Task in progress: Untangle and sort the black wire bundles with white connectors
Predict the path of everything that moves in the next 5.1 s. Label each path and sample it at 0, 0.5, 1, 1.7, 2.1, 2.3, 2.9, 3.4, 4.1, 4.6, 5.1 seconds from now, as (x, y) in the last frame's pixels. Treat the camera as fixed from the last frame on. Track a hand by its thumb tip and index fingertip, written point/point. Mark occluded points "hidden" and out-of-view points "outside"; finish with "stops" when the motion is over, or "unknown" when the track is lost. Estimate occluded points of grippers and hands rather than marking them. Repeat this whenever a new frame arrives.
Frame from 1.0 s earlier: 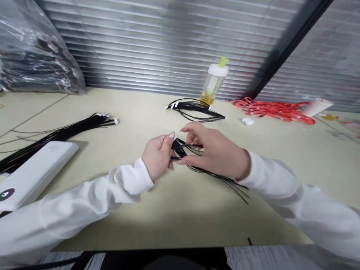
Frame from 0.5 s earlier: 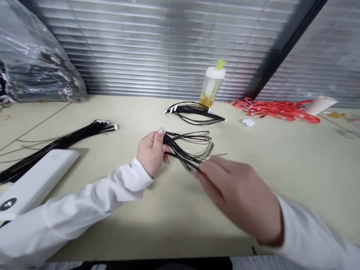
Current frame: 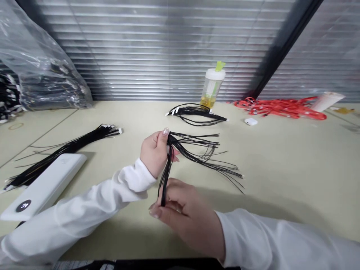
black wire bundle with white connector: (181, 151) (182, 154) (183, 149) (191, 155) (201, 158) (202, 162) (200, 165) (199, 167) (196, 161) (198, 162) (195, 169)
left hand: (171, 127)/(172, 143) (169, 130)/(171, 145) (169, 130)/(171, 147) (179, 138)/(179, 153) (181, 142)/(181, 157) (185, 145)/(183, 161) (183, 148)/(186, 157) (186, 146)/(185, 157) (175, 140)/(177, 151) (183, 142)/(181, 152) (183, 143)/(183, 156)
right hand: (151, 211)/(157, 214) (188, 169)/(181, 176) (198, 161)/(195, 161) (196, 136)/(199, 142) (257, 80)/(247, 92) (222, 109)/(220, 116) (185, 142)/(184, 145) (185, 142)/(188, 148) (210, 143)/(223, 153) (174, 195)/(173, 192) (159, 205)/(167, 206)

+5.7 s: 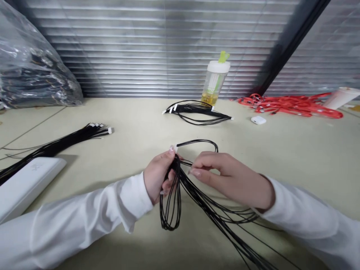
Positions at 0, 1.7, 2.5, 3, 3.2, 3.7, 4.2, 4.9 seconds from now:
black wire bundle with white connector: (188, 186) (187, 187) (200, 174) (203, 167) (201, 169) (197, 182) (191, 176) (190, 187)
left hand: (176, 146)/(181, 160) (168, 140)/(174, 151) (182, 139)/(183, 152) (180, 145)/(184, 155) (178, 144)/(182, 155) (182, 149)/(188, 160) (176, 144)/(182, 155) (179, 149)/(188, 159)

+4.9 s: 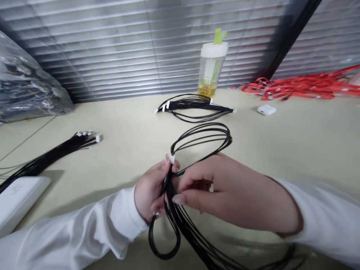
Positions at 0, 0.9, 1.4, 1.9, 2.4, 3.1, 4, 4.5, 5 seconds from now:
left hand: (169, 158)/(178, 172) (166, 156)/(174, 170) (166, 159)/(174, 174) (167, 160)/(175, 175) (168, 160)/(175, 176) (169, 159)/(176, 175) (168, 166)/(173, 181) (171, 160)/(176, 173) (170, 160)/(176, 171)
right hand: (181, 196)/(189, 207) (176, 192)/(178, 201) (182, 187)/(186, 205) (185, 185)/(188, 197) (181, 190)/(187, 201) (188, 199)/(187, 201) (181, 195)/(189, 215) (185, 186)/(188, 200) (195, 178)/(195, 184)

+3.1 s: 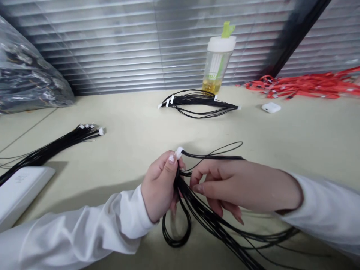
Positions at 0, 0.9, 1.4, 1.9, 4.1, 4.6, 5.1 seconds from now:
black wire bundle with white connector: (189, 200) (189, 208) (193, 205) (186, 208) (192, 200) (195, 206) (195, 207)
left hand: (177, 151)/(182, 168) (177, 158)/(180, 174) (179, 152)/(182, 166) (176, 153)/(182, 164) (177, 148)/(187, 164) (189, 154)/(196, 175) (190, 156)/(196, 177)
right hand: (196, 191)/(193, 193) (189, 187)/(197, 206) (193, 178)/(195, 192) (203, 171)/(201, 177) (230, 178)/(223, 191) (215, 164)/(212, 166) (214, 167)/(212, 169)

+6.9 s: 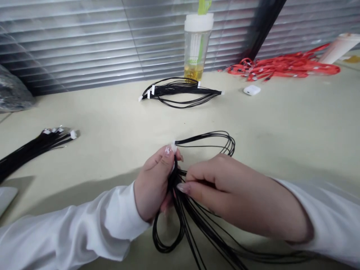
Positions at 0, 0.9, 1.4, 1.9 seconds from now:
black wire bundle with white connector: (183, 202) (181, 204) (178, 198) (183, 200)
left hand: (174, 144)/(179, 159) (173, 145)/(179, 159) (165, 142)/(174, 156) (173, 145)/(179, 160)
right hand: (185, 184)/(197, 202) (215, 185)/(241, 199) unknown

